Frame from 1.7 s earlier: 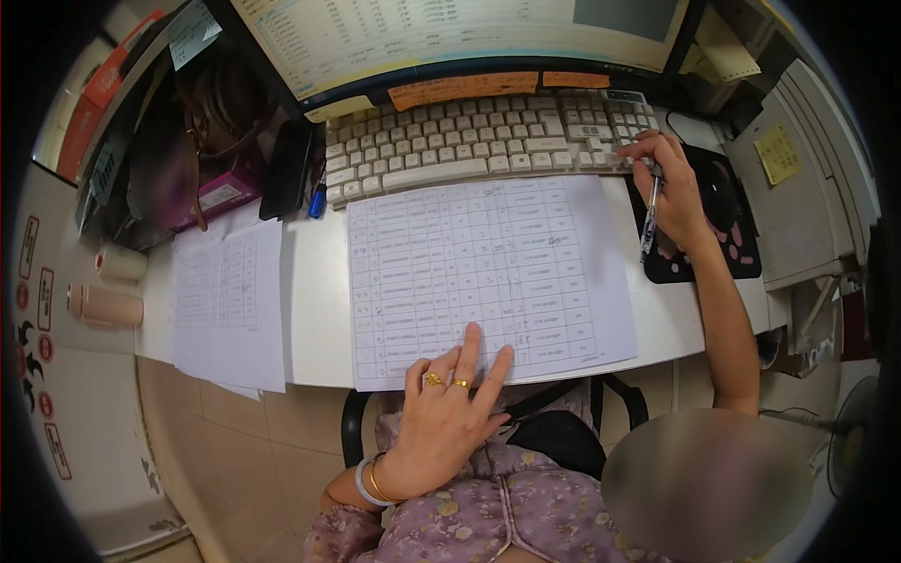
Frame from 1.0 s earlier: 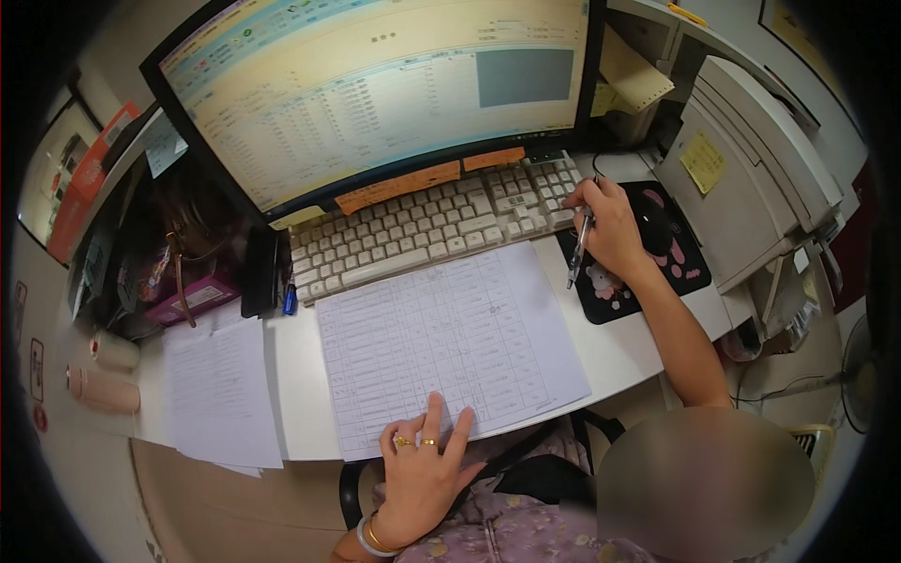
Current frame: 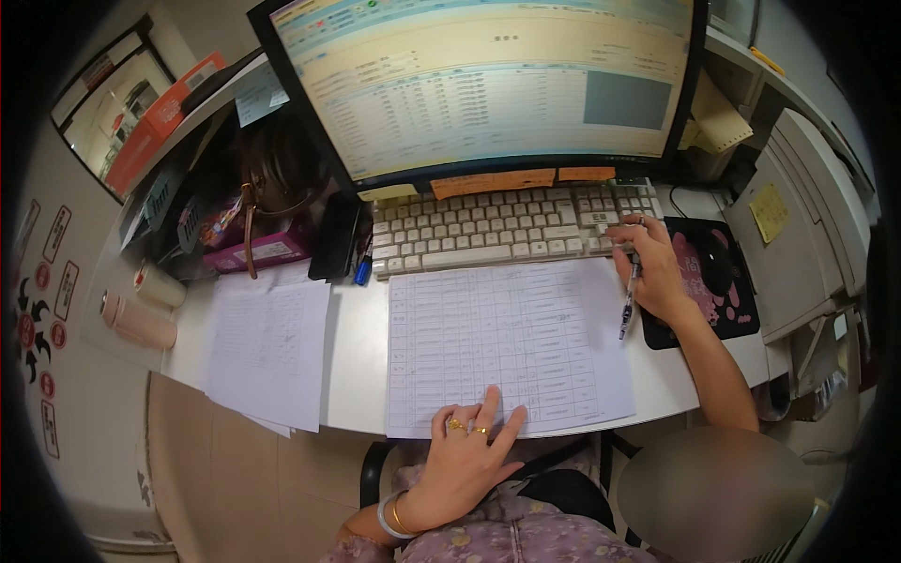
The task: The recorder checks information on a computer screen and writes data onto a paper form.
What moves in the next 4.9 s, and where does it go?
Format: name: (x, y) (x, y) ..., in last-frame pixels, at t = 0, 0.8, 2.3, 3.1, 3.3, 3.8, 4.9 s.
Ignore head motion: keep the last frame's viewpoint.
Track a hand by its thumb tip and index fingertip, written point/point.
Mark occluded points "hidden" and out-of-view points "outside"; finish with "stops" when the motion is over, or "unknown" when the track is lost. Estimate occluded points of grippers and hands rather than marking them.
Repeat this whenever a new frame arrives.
left hand: (508, 465)/(517, 413) (508, 468)/(520, 415) (502, 461)/(497, 400) (510, 459)/(506, 400) (508, 458)/(505, 398) (508, 460)/(505, 400) (517, 423)/(495, 366)
right hand: (613, 257)/(612, 238) (621, 249)/(621, 238) (616, 256)/(611, 242) (626, 256)/(628, 246) (627, 252)/(629, 244) (629, 253)/(632, 242) (632, 248)/(630, 237)

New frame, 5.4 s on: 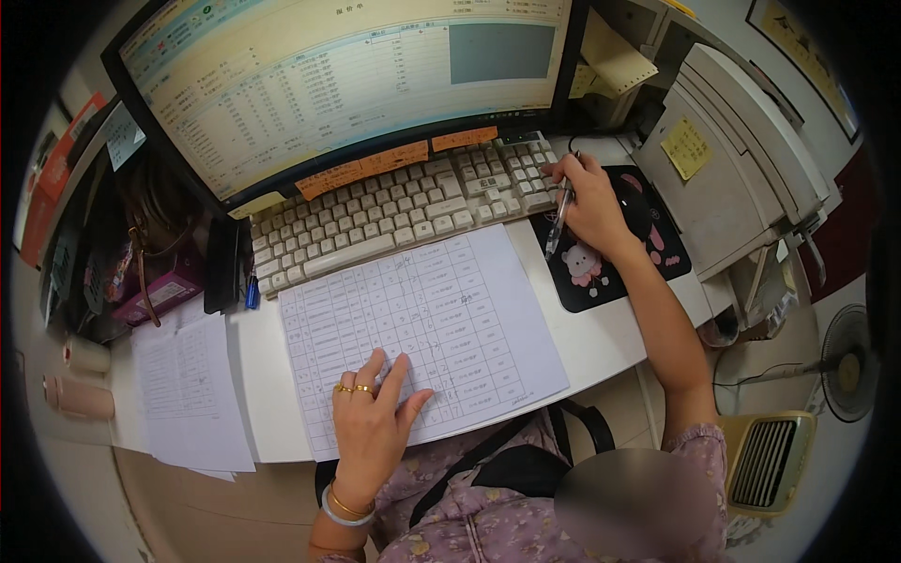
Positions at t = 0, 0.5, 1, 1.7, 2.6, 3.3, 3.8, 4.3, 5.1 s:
clear ballpoint pen: (560, 220) (540, 255) (553, 249) (553, 248) (554, 251) (556, 254) (568, 241) (490, 257) (496, 268)
right hand: (562, 189)/(559, 178) (526, 215)/(522, 205) (538, 212)/(537, 202) (537, 208)/(537, 201) (539, 209)/(538, 199) (540, 210)/(538, 202) (528, 200)/(524, 191) (439, 269)/(441, 282) (439, 274)/(441, 284)

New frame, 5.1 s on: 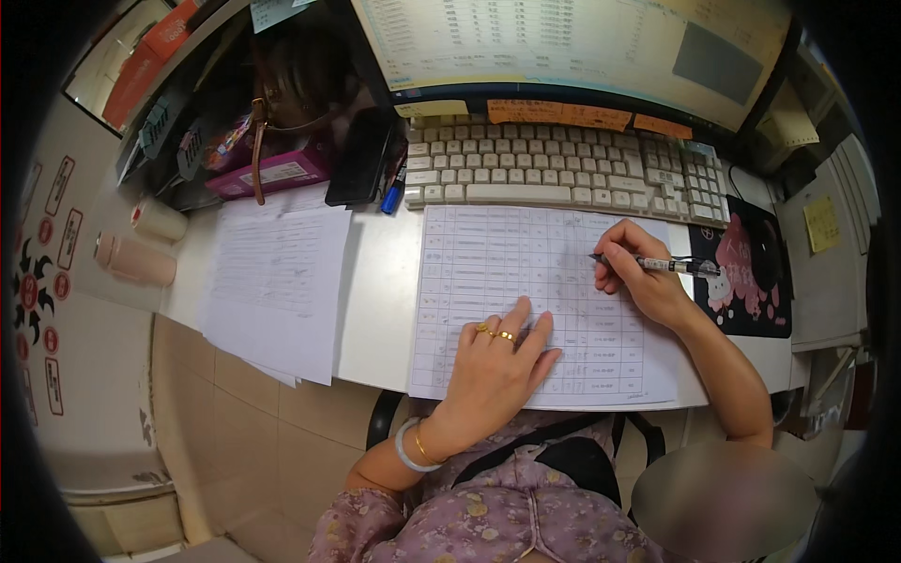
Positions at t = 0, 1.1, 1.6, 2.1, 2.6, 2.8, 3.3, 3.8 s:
clear ballpoint pen: (652, 263) (637, 262) (636, 255) (639, 259) (673, 260) (723, 246) (742, 250) (740, 254)
right hand: (599, 247)/(595, 257) (577, 260)/(596, 269) (574, 268)/(600, 275) (587, 250)/(601, 262) (623, 233)/(625, 229) (667, 200)/(664, 202) (725, 197)/(721, 196) (723, 200)/(720, 200)

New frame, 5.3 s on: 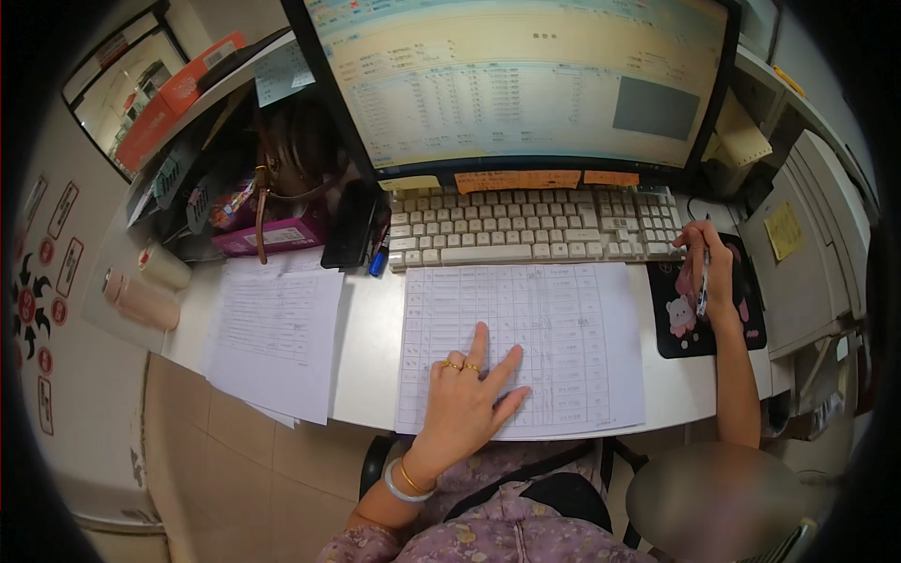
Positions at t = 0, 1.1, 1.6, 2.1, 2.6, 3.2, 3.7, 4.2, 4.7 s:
clear ballpoint pen: (704, 279) (697, 276) (699, 274) (681, 279) (669, 289) stops
right hand: (685, 227)/(680, 235) (673, 229)/(673, 232) (677, 232)/(677, 237) (668, 233)/(674, 236) (642, 245)/(642, 235) (651, 247)/(653, 244) (645, 249)/(649, 242) (651, 248)/(652, 243) (653, 246)/(654, 239)

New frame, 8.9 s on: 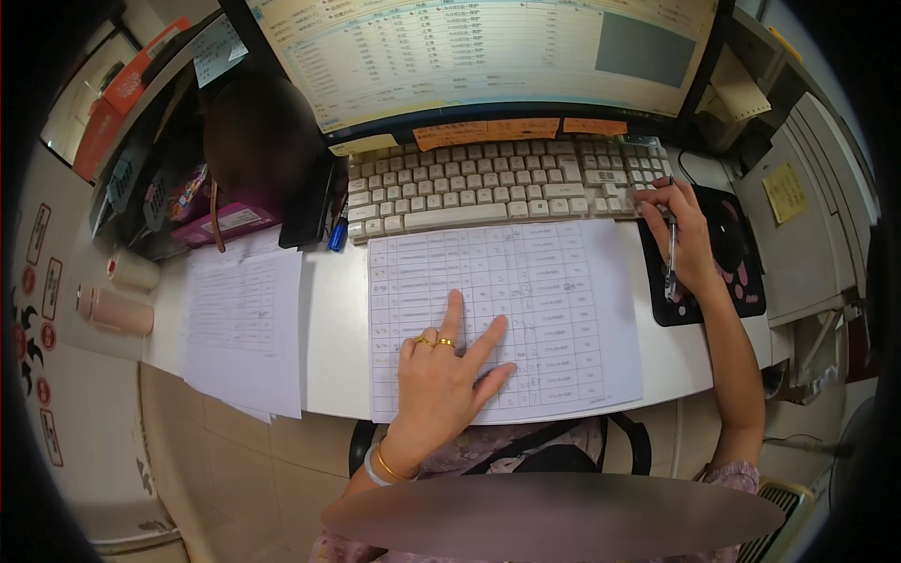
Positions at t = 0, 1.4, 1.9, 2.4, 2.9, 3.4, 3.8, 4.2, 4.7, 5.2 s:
clear ballpoint pen: (670, 253) (639, 261) (663, 250) (675, 243) (675, 240) (677, 246) (597, 406) (605, 388) (605, 382) (638, 349)
printed paper form: (489, 321) (489, 321) (489, 321) (489, 321) (491, 322) (489, 321) (484, 319) (483, 318) (483, 317) (474, 297)
left hand: (498, 369)/(497, 324) (491, 367)/(490, 325) (485, 426)/(488, 375) (482, 436)/(491, 397) (467, 426)/(476, 402) (465, 416)/(467, 412) (460, 414)/(457, 408) (459, 416)/(457, 407) (461, 418)/(458, 405) (403, 367)/(431, 343)
right hand: (640, 210)/(645, 205) (615, 218)/(618, 205) (637, 210)/(644, 196) (652, 207)/(656, 191) (650, 198)/(656, 183) (653, 197)/(658, 182) (568, 431)/(569, 387) (578, 418)/(570, 376) (578, 407)/(566, 374) (598, 344)/(622, 283)

